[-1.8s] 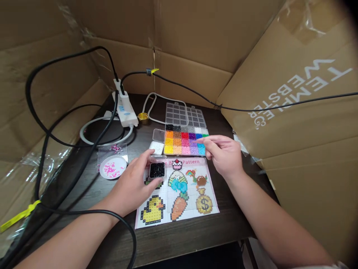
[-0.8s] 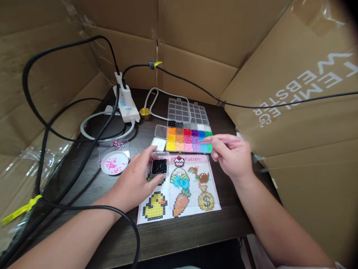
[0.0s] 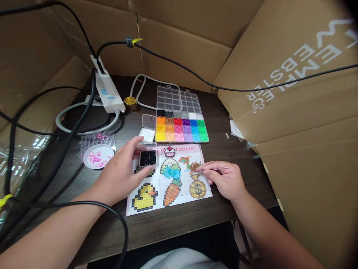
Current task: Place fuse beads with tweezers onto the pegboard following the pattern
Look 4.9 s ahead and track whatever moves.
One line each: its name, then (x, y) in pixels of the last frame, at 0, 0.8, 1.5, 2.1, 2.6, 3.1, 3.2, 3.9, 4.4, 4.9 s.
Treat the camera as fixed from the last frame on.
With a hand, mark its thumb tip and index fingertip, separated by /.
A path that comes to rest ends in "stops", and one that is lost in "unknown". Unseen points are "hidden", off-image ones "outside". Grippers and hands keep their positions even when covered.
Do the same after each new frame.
pink tweezers: (210, 170) (213, 160) (187, 124) (186, 126) (195, 120) (218, 168) (215, 167) (212, 170) (211, 171) (213, 140)
right hand: (203, 170)/(199, 172) (209, 158)/(203, 159) (179, 120)/(177, 125) (178, 122)/(177, 127) (190, 114)/(187, 118) (210, 167)/(207, 165) (207, 168)/(204, 166) (204, 170)/(201, 170) (204, 170)/(201, 169) (207, 139)/(208, 141)

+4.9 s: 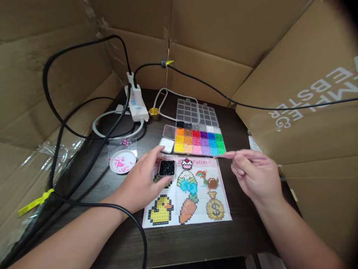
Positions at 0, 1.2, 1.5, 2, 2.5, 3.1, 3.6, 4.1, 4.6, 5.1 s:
pink tweezers: (238, 156) (231, 161) (240, 186) (232, 185) stops
right hand: (231, 154)/(231, 156) (222, 161)/(220, 159) (229, 185)/(228, 185) (225, 185)/(224, 185) (225, 183)/(223, 185) stops

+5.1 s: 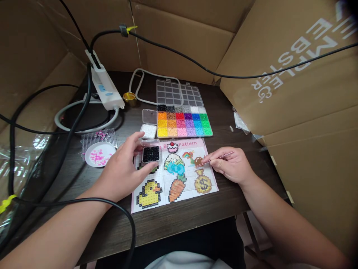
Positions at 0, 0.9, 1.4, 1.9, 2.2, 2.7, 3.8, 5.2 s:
pink tweezers: (214, 159) (214, 160) (214, 160) (214, 160) (215, 160) (214, 160) (219, 151) (225, 139)
right hand: (208, 162)/(205, 161) (208, 162)/(205, 162) (208, 163)/(206, 162) (208, 164)/(206, 163) (207, 164)/(205, 163) (208, 164)/(205, 163) (211, 151)/(210, 152) (217, 136)/(212, 137)

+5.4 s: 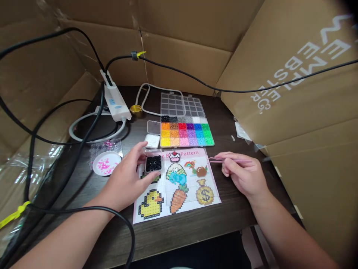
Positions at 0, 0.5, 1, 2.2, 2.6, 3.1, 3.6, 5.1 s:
pink tweezers: (228, 160) (217, 166) (218, 166) (220, 165) (219, 165) (219, 165) (220, 166) (166, 131)
right hand: (223, 158)/(218, 157) (209, 167)/(204, 166) (210, 166)/(206, 166) (211, 166)/(208, 166) (211, 166)/(207, 166) (211, 166)/(207, 166) (211, 165)/(207, 166) (159, 130)/(158, 133)

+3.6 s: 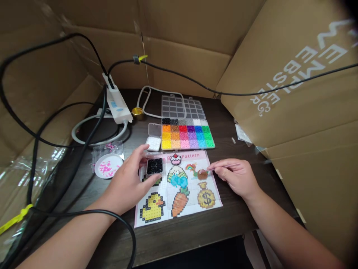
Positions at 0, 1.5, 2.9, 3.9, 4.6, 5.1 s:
pink tweezers: (222, 168) (168, 133) (223, 167) (224, 166) (165, 136) (217, 145)
left hand: (159, 173)/(149, 147) (156, 172)/(148, 148) (159, 172)/(148, 147) (159, 172)/(149, 147) (157, 175)/(150, 154) (158, 173)/(150, 155)
right hand: (212, 167)/(209, 168) (160, 132)/(160, 135) (214, 166)/(210, 165) (214, 166)/(211, 166) (157, 136)/(158, 139) (207, 144)/(205, 147)

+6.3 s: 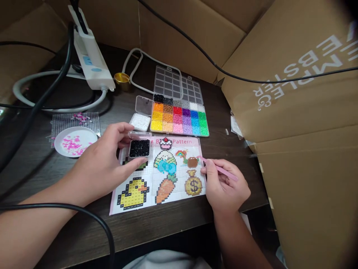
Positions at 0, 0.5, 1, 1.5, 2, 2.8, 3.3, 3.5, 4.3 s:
pink tweezers: (219, 169) (217, 169) (216, 169) (217, 169) (216, 168) (216, 169) (216, 169) (216, 169) (226, 157)
right hand: (207, 162)/(208, 163) (205, 162)/(204, 162) (205, 163)/(204, 163) (205, 163)/(205, 163) (205, 163)/(204, 163) (206, 163)/(204, 164) (205, 163)/(203, 164) (206, 163)/(204, 163) (208, 149)/(211, 148)

